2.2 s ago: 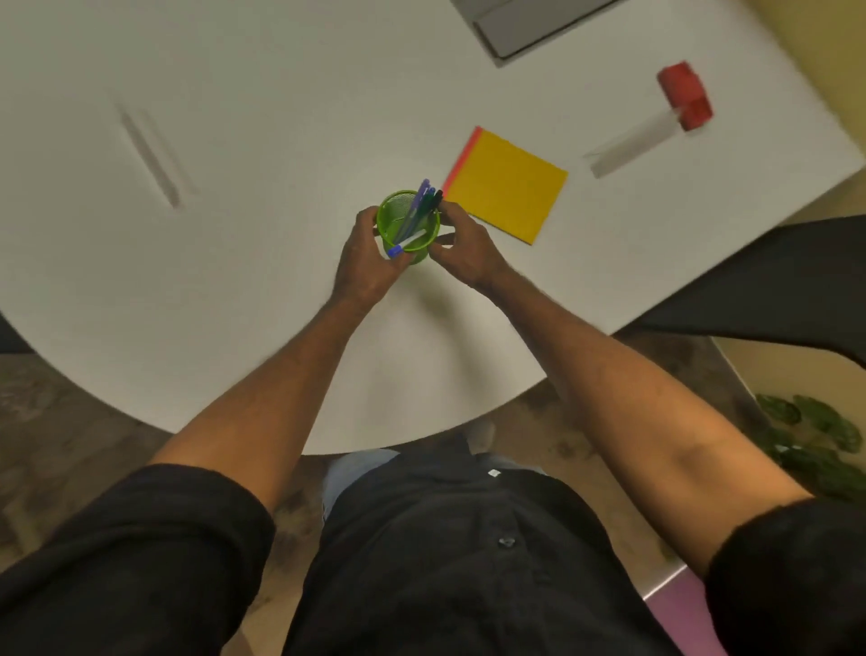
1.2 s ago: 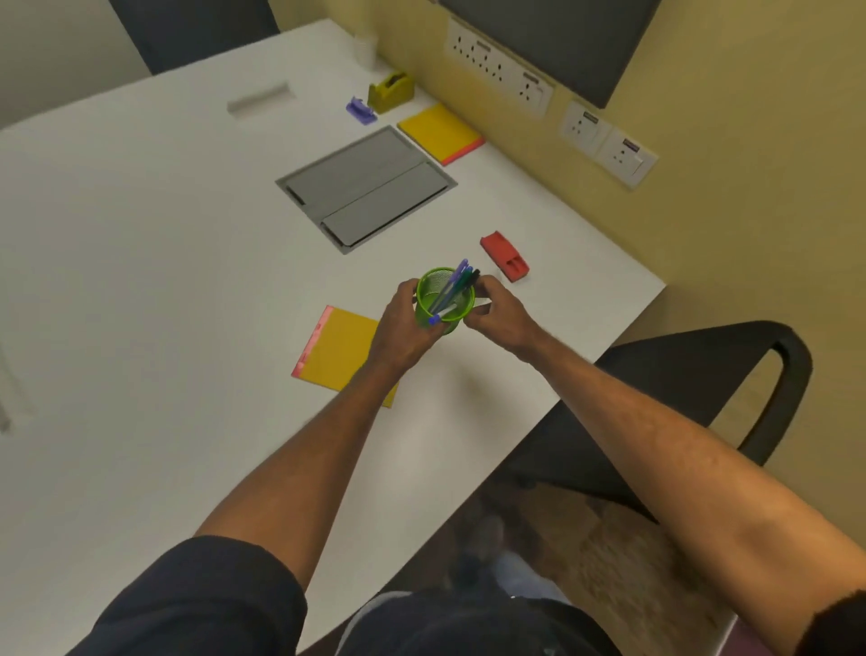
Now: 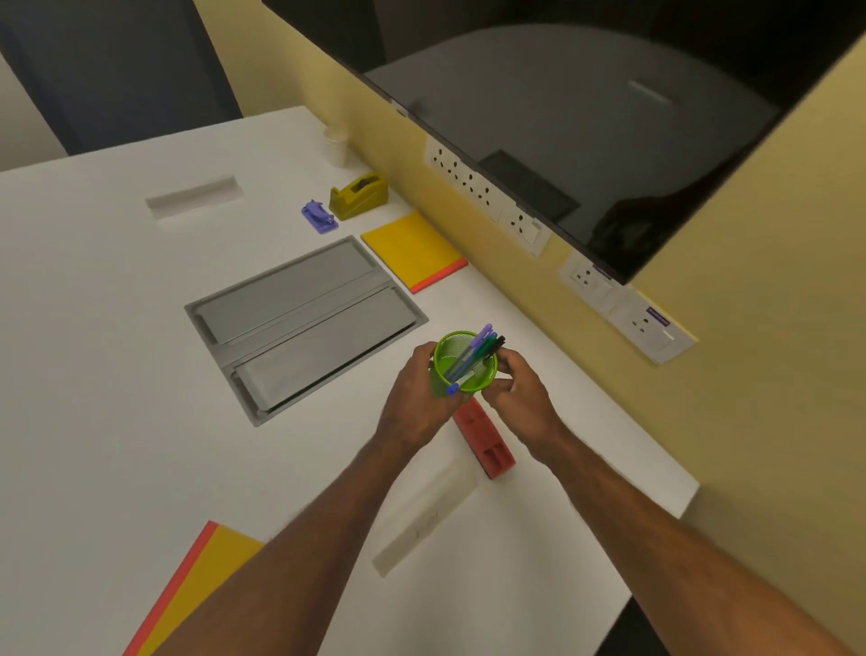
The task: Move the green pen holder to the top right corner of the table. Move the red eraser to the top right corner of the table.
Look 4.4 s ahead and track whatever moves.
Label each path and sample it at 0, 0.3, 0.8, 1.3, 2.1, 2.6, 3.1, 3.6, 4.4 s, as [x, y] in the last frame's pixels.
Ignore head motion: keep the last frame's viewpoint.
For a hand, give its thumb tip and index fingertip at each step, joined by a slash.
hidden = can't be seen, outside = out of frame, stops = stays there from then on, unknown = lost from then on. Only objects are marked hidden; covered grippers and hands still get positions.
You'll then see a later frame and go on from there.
green mesh pen holder with pens: [464, 364] [461, 323] [462, 289] stops
red whiteboard eraser: [484, 438] [484, 438] [484, 438] [484, 438] [484, 438] [486, 438] [486, 438] [489, 385] [484, 325]
left hand: [476, 390]/[449, 350] [470, 342]/[446, 309] [470, 303]/[452, 274] [465, 299]/[450, 273] [464, 367]/[456, 344] [465, 424]/[480, 395] [455, 428]/[482, 401] [463, 395]/[464, 366] [483, 343]/[461, 320]
right hand: [478, 388]/[480, 352] [474, 342]/[476, 321] [475, 303]/[473, 283] [472, 296]/[474, 277] [494, 376]/[500, 352] [494, 455]/[513, 422] [485, 478]/[503, 445] [516, 409]/[512, 379] [513, 326]/[499, 301]

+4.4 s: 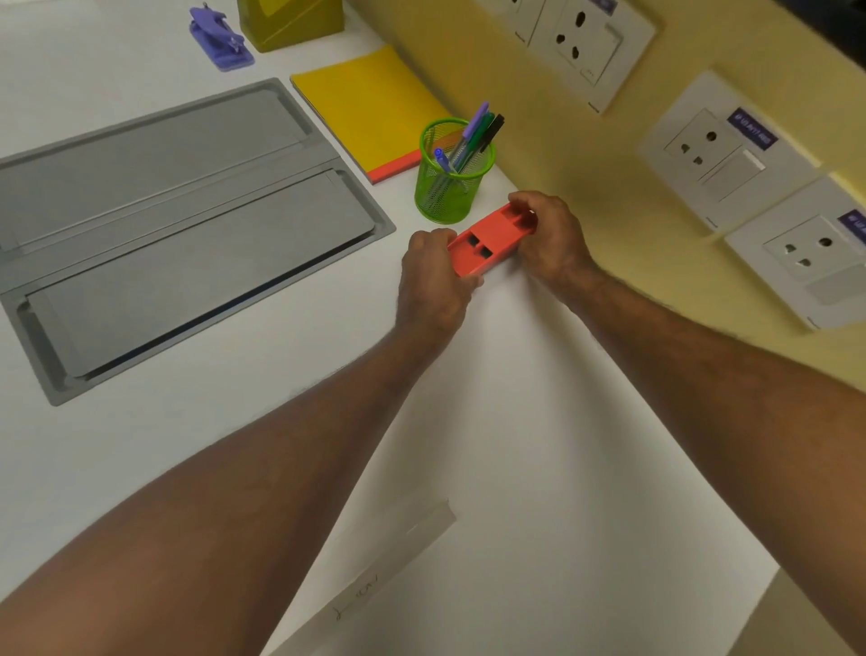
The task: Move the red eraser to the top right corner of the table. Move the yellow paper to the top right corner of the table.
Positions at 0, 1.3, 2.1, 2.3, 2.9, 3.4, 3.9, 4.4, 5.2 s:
yellow paper pad with red edge: outside outside outside outside outside outside outside outside [166, 123]
left hand: [484, 271]/[451, 228] [258, 597]/[228, 530] outside outside outside outside unknown
right hand: [537, 244]/[518, 199] [402, 507]/[421, 435] outside outside outside outside outside outside [300, 236]/[301, 201]

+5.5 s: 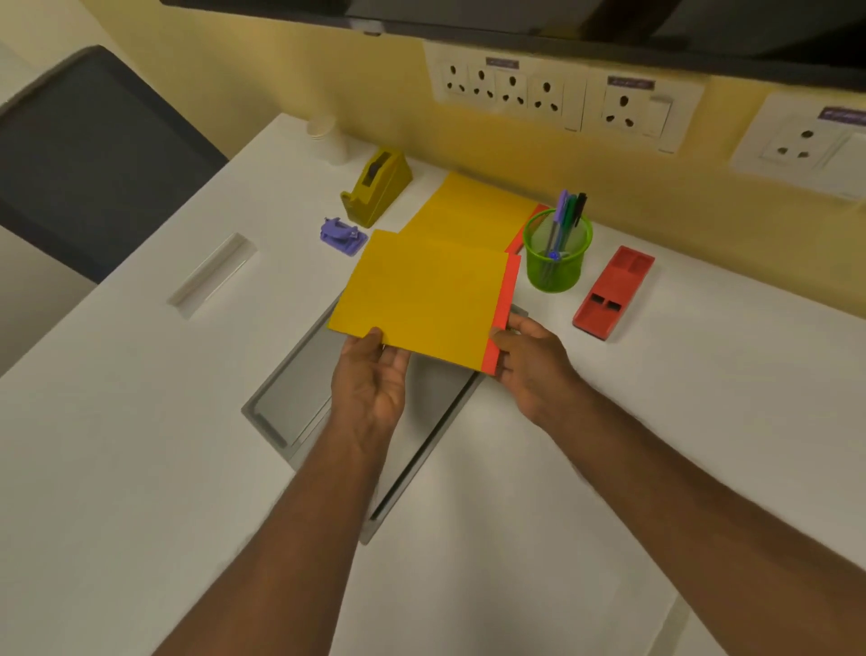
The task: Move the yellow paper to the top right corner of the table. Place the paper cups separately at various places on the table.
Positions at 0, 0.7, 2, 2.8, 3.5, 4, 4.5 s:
yellow paper pad with red edge: [428, 298] [450, 240] [467, 227] stops
left hand: [386, 334]/[380, 315] [409, 265]/[404, 258] [434, 258]/[435, 256] [430, 306]/[423, 288] outside/[362, 608] outside unknown
right hand: [491, 335]/[487, 313] [475, 296]/[474, 270] [492, 284]/[505, 254] [476, 305]/[493, 269] [525, 604]/[531, 530] outside unknown

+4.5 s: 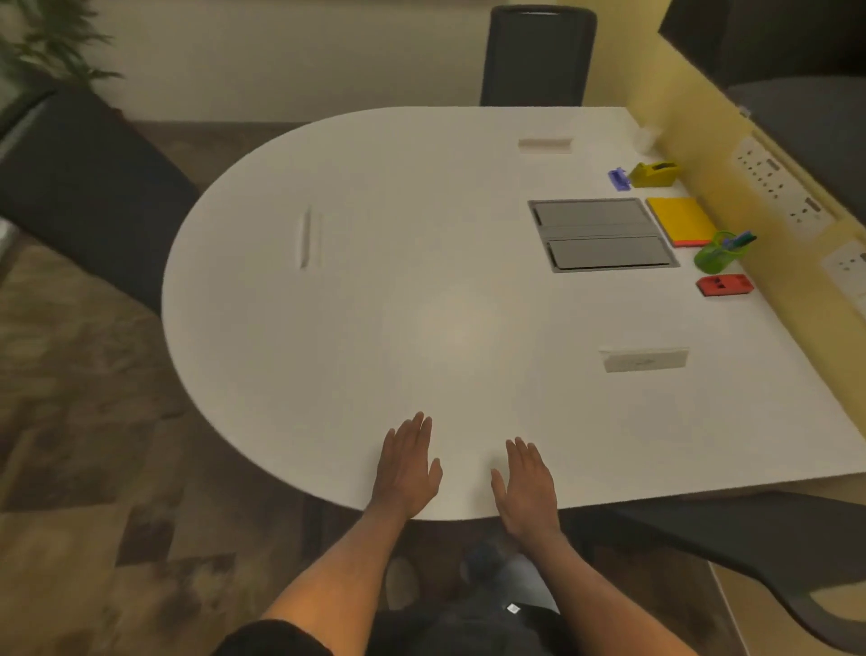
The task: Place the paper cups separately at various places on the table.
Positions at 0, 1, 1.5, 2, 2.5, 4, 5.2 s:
left hand: [438, 456]/[425, 416] [196, 569]/[155, 542] outside outside outside [113, 65]/[121, 51] [370, 30]/[386, 23]
right hand: [497, 468]/[513, 442] [239, 518]/[249, 475] [44, 457]/[60, 419] outside outside [151, 75]/[176, 71] [380, 44]/[397, 52]

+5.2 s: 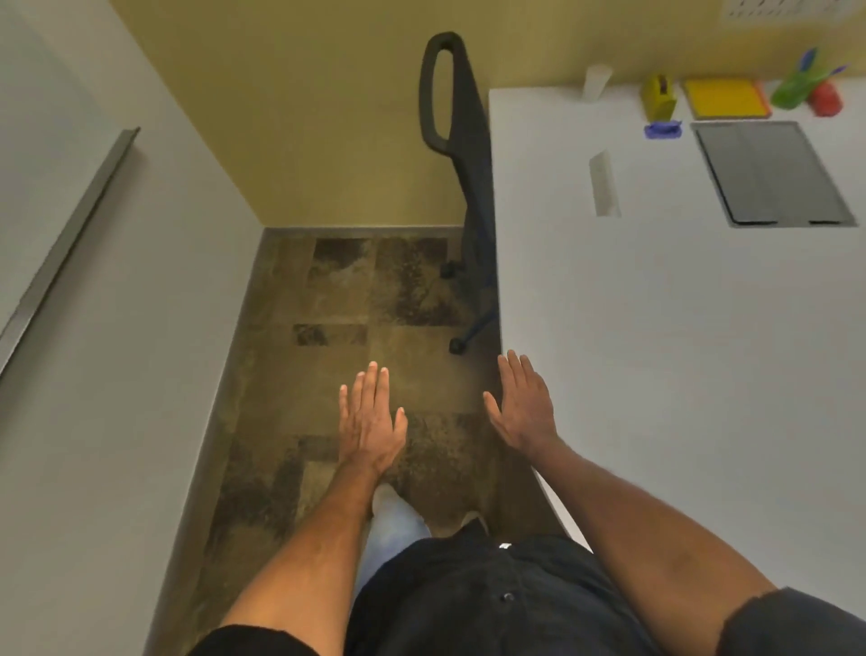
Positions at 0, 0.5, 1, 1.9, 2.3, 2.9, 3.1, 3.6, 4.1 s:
white paper cup: [598, 77] [598, 77] [598, 77] [598, 77] [598, 77] [598, 77] [592, 78] [588, 81] [588, 98]
stack of white paper cups: [595, 87] [595, 87] [595, 87] [595, 87] [595, 87] [595, 87] [587, 87] [583, 90] [580, 109]
left hand: [400, 412]/[380, 373] [454, 287]/[460, 254] [532, 209]/[540, 180] [550, 87]/[555, 64] [558, 86]/[561, 63] [587, 80]/[573, 62] [593, 86]/[586, 70] [592, 85]/[585, 72] [592, 103]/[586, 86]
right hand: [487, 390]/[505, 357] [523, 292]/[553, 277] [561, 225]/[590, 217] [583, 99]/[606, 92] [590, 80]/[613, 72] [589, 85]/[612, 73] [585, 84]/[603, 74] [592, 89]/[604, 78] [589, 88]/[599, 98]

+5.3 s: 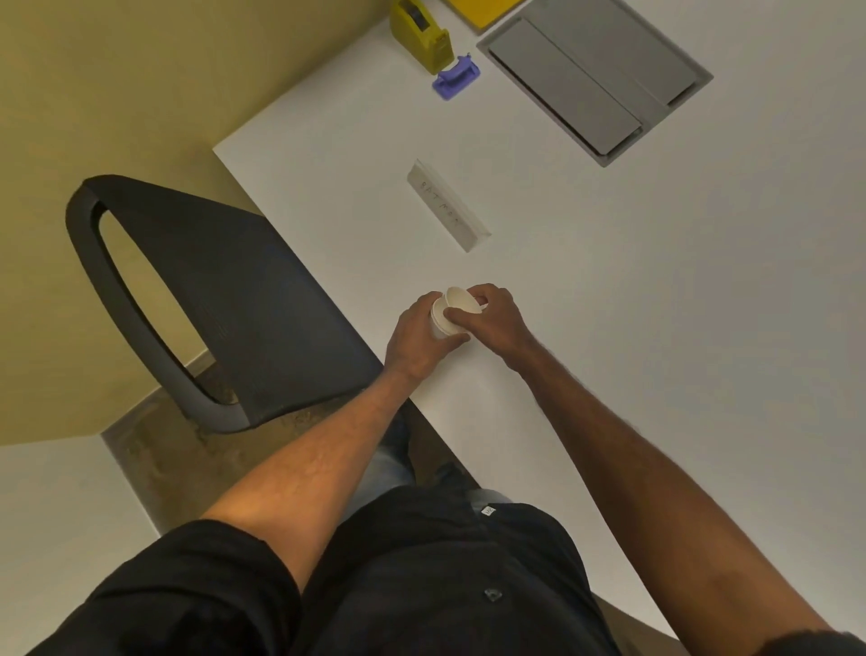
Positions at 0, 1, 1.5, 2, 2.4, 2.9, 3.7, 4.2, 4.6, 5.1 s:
white paper cup: [461, 303] [496, 259] [502, 261] [506, 263] [506, 263] [506, 263] hidden hidden hidden hidden
stack of white paper cups: [444, 321] [432, 345] [417, 366] [425, 441] [524, 569] outside outside outside outside outside
left hand: [475, 333]/[449, 301] [452, 359]/[417, 326] [439, 382]/[402, 348] [442, 462]/[413, 418] [546, 611]/[518, 539] outside outside outside outside outside
right hand: [447, 313]/[468, 296] [485, 279]/[508, 242] [483, 290]/[523, 245] [487, 434]/[512, 400] [537, 596]/[552, 565] outside outside outside outside outside

